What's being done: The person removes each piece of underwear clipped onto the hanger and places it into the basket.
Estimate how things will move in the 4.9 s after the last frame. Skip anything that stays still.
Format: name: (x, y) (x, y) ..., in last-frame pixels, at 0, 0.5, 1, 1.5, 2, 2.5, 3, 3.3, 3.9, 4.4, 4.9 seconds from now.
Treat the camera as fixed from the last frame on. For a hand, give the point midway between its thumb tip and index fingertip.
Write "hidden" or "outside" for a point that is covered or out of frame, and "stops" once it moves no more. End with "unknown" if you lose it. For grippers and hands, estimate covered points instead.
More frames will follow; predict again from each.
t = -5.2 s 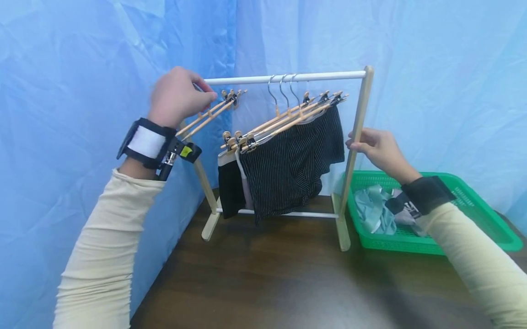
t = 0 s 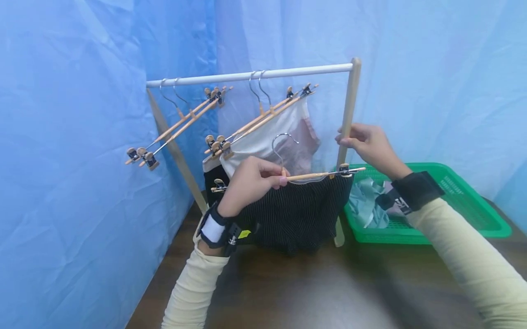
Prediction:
wooden clip hanger: (288, 179) (291, 195) (296, 202) (292, 203) (289, 202) (293, 205) stops
black striped underwear: (292, 215) (297, 223) (299, 227) (297, 228) (295, 227) (297, 230) (298, 231) (298, 232) (298, 231) (298, 231) (295, 248)
left hand: (285, 178) (288, 195) (292, 199) (288, 200) (286, 200) (291, 202) stops
right hand: (335, 137) (335, 137) (335, 137) (346, 139) (332, 200) (336, 197) stops

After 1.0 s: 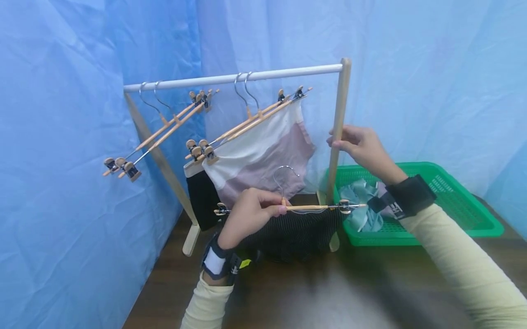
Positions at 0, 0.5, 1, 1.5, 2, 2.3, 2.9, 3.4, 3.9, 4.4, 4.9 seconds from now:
black striped underwear: (292, 235) (290, 236) (288, 235) (290, 238) (291, 239) (291, 240) (291, 239) (292, 239) (289, 258) (286, 265) (285, 266)
right hand: (326, 139) (337, 142) (326, 206) (330, 202) (330, 203) (329, 202) stops

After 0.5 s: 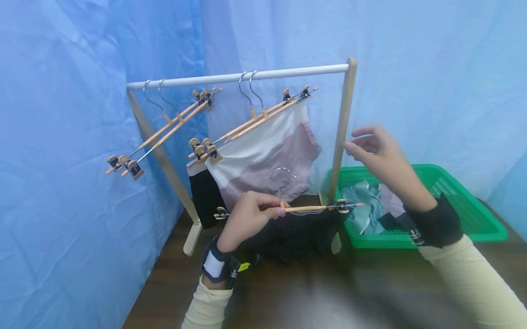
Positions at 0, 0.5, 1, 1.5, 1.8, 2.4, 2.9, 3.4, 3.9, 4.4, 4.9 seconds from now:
wooden clip hanger: (287, 210) (283, 209) (288, 212) (289, 213) (289, 213) (288, 212) (289, 212) (289, 212) (289, 210) (292, 213) (297, 224)
black striped underwear: (292, 237) (290, 236) (292, 238) (294, 240) (294, 240) (294, 240) (294, 239) (291, 258) (288, 265) (287, 266) (287, 270)
left hand: (283, 207) (281, 207) (286, 209) (287, 209) (287, 209) (286, 208) (287, 209) (288, 209) (288, 208) (291, 214) (293, 225)
right hand: (341, 143) (329, 207) (333, 202) (333, 204) (332, 202) (331, 201) (332, 200) stops

